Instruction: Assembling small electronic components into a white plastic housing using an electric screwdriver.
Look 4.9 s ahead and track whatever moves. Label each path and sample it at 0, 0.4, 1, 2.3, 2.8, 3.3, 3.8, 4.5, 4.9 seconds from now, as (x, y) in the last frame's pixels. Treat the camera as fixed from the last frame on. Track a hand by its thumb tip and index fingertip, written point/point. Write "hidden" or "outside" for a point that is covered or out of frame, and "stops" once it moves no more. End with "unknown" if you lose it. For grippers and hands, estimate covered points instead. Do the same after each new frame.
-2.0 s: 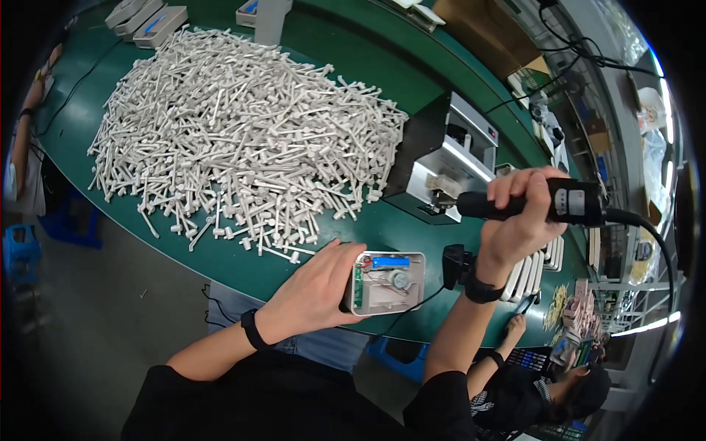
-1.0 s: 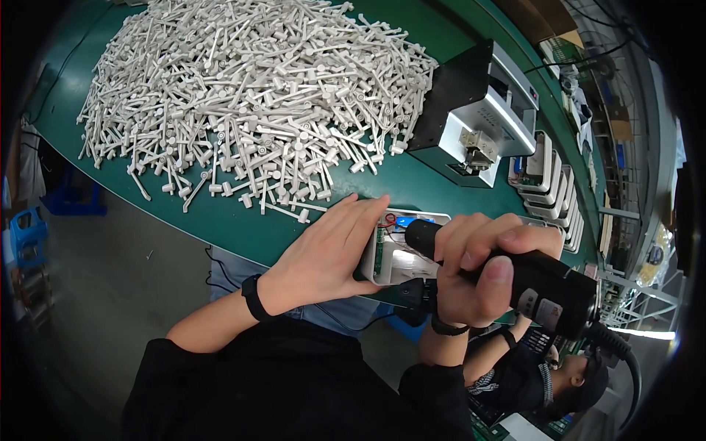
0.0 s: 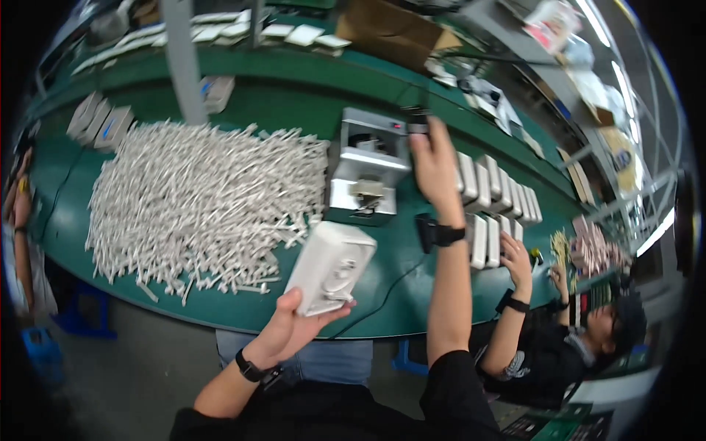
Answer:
black electric screwdriver: (419, 138) (414, 149) (414, 149) (414, 149) (414, 149) (421, 156) (430, 167) (362, 263) (357, 267)
white plastic housing: (331, 269) (339, 264) (461, 235) stops
white plastic housing: (216, 94) (216, 94) (219, 91) (273, 247) (318, 255) (348, 299) (339, 291) (329, 288) (326, 288)
small white plastic arm: hidden hidden hidden (304, 278) (329, 280) hidden hidden hidden hidden
left hand: (303, 291)/(335, 275) (347, 290)/(356, 274) (248, 108)/(229, 103) (232, 249)/(277, 231) (290, 268)/(323, 253) (337, 330)/(329, 261) (335, 327)/(314, 260) (339, 325)/(312, 251) (338, 325)/(313, 250)
right hand: (419, 135)/(430, 115) (363, 310)/(372, 282) (457, 269)/(466, 264) (314, 280)/(317, 273) (340, 290)/(343, 286) (404, 152)/(414, 147) (409, 145)/(423, 139) (352, 277)/(372, 246) (345, 278)/(368, 251)

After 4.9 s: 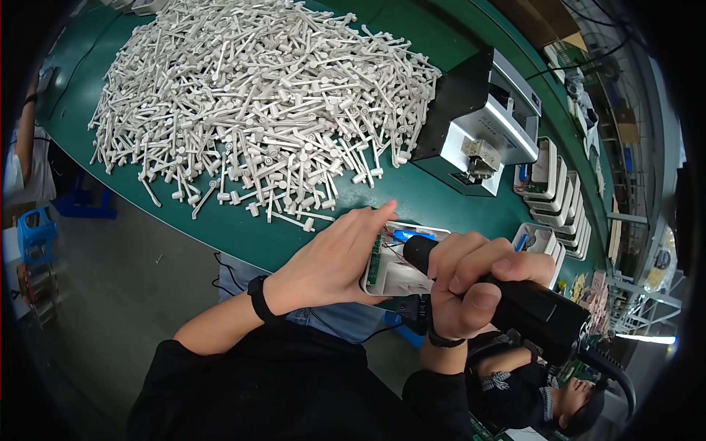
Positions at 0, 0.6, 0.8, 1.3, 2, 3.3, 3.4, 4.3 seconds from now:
black electric screwdriver: (502, 292) (497, 272) (500, 271) (512, 276) (547, 140) stops
white plastic housing: (402, 260) (398, 264) (398, 262) (401, 259) (428, 226) (540, 252) (540, 250) (547, 256)
white plastic housing: (148, 6) (148, 6) (148, 6) (148, 6) (148, 6) (148, 6) (148, 6) outside
left hand: (381, 292)/(395, 199) (384, 295)/(398, 201) (384, 294)/(396, 202) (382, 289)/(397, 202) (433, 242)/(436, 221) (541, 271)/(552, 232) (541, 271)/(554, 233) (156, 1)/(150, 3)
right hand: (484, 303)/(505, 262) (484, 266)/(499, 242) (482, 262)/(496, 238) (507, 292)/(511, 236) (546, 191)/(564, 176) (516, 272)/(555, 266) (518, 272)/(556, 265) (382, 268)/(383, 228)

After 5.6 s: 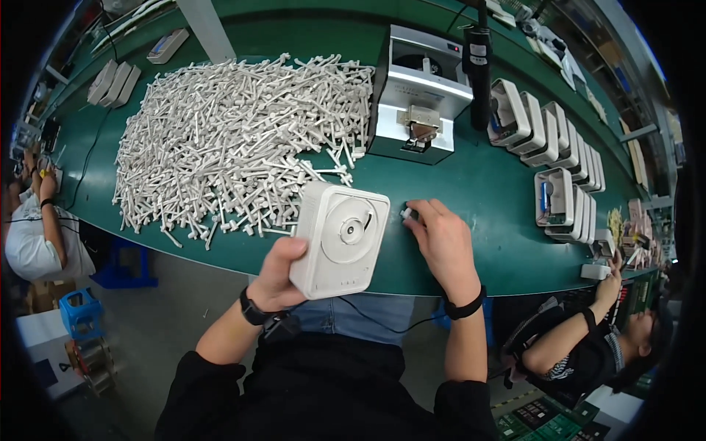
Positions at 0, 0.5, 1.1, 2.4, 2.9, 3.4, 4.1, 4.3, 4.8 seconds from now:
black electric screwdriver: (478, 77) (478, 77) (478, 77) (548, 127) (495, 127) (434, 188) (461, 208) (549, 104) (479, 78)
white plastic housing: (340, 240) (341, 234) (351, 245) (401, 236) (398, 233) (390, 239) (382, 241) (401, 228) (399, 210)
small white plastic arm: (407, 213) (382, 276) (371, 279) hidden hidden hidden hidden hidden (399, 230)
left hand: (295, 240)/(344, 217) (301, 242)/(353, 217) (316, 281)/(353, 229) (386, 274)/(370, 202) (383, 272)/(366, 203) (383, 277)/(371, 208) (379, 272)/(367, 206) (385, 269)/(362, 204) (359, 235)/(387, 214)
right hand: (415, 220)/(420, 209) (393, 261)/(387, 254) (390, 265)/(386, 263) (539, 97)/(538, 78) (526, 107)/(515, 86) (413, 190)/(441, 162) (406, 212)/(440, 168) (539, 85)/(539, 72) (493, 118)/(508, 98)

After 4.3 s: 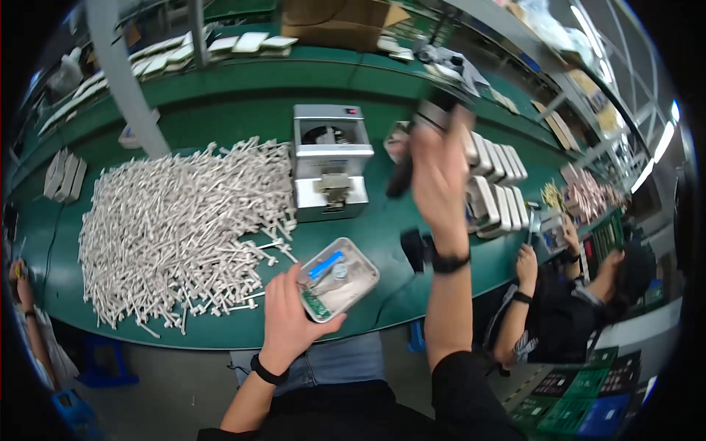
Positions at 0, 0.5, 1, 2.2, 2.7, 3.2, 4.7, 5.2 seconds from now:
black electric screwdriver: (425, 138) (367, 131) stops
white plastic housing: (336, 279) (325, 266) (399, 266) (457, 209) stops
white plastic housing: (135, 132) (135, 132) (135, 132) (135, 132) (135, 132) (135, 132) (135, 132) (186, 119)
left hand: (338, 317)/(299, 269) (302, 296)/(323, 271) (398, 292)/(392, 273) (342, 323)/(343, 304) (258, 150)/(253, 130) (266, 195)/(267, 170) (188, 167)/(181, 158) (194, 123)/(168, 111)
right hand: (411, 127)/(413, 112) (386, 163)/(397, 140) (381, 300)/(409, 271) (353, 284)/(342, 257) (332, 280)/(325, 261) (334, 281)/(329, 270) (334, 281)/(329, 267) (277, 277)/(273, 258)

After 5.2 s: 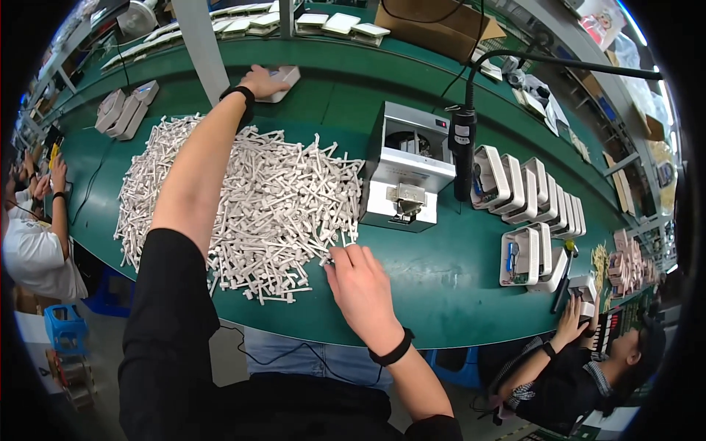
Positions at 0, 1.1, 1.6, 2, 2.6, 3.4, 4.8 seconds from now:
black electric screwdriver: (462, 152) (462, 152) (462, 152) (468, 156) (481, 172) (409, 276) (401, 272)
white plastic housing: (278, 83) (368, 311) (366, 303) (402, 314) (380, 304) (373, 303) (379, 304)
small white plastic arm: hidden (363, 327) (351, 319) hidden hidden hidden hidden
left hand: (284, 89)/(259, 70) (317, 360)/(346, 280) (304, 336)/(341, 271) (388, 336)/(400, 274) (382, 337)/(360, 260) (385, 334)/(366, 260) (384, 337)/(370, 261)
right hand: (333, 270)/(335, 251) (376, 309)/(370, 316) (366, 309)/(372, 318) (473, 151)/(492, 137) (461, 152)/(475, 140) (396, 275)/(424, 250) (397, 281)/(421, 263)

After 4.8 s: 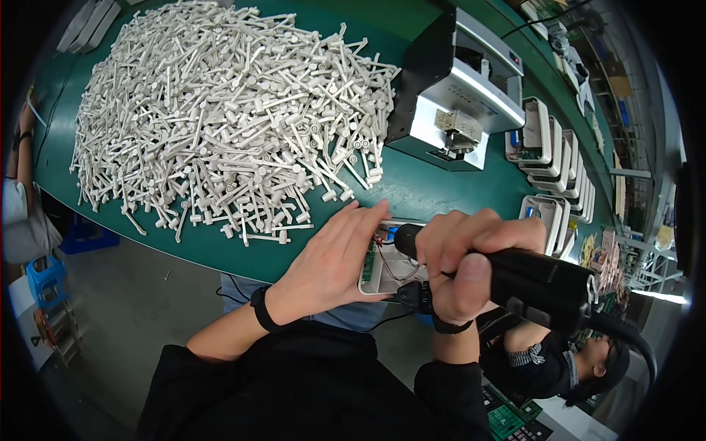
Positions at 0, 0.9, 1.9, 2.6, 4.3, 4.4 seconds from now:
black electric screwdriver: (499, 276) (537, 103) stops
white plastic housing: (394, 259) (393, 211) (523, 225) stops
white plastic housing: outside outside outside outside (108, 11) (95, 30)
left hand: (387, 292)/(388, 201) (377, 236)/(414, 208) (79, 203)/(76, 202) (124, 222)/(120, 230) unknown
right hand: (463, 266)/(484, 236) (461, 259)/(489, 222) (456, 246)/(461, 239) (315, 270)/(305, 255) (415, 260)/(414, 254) (413, 263)/(411, 260)

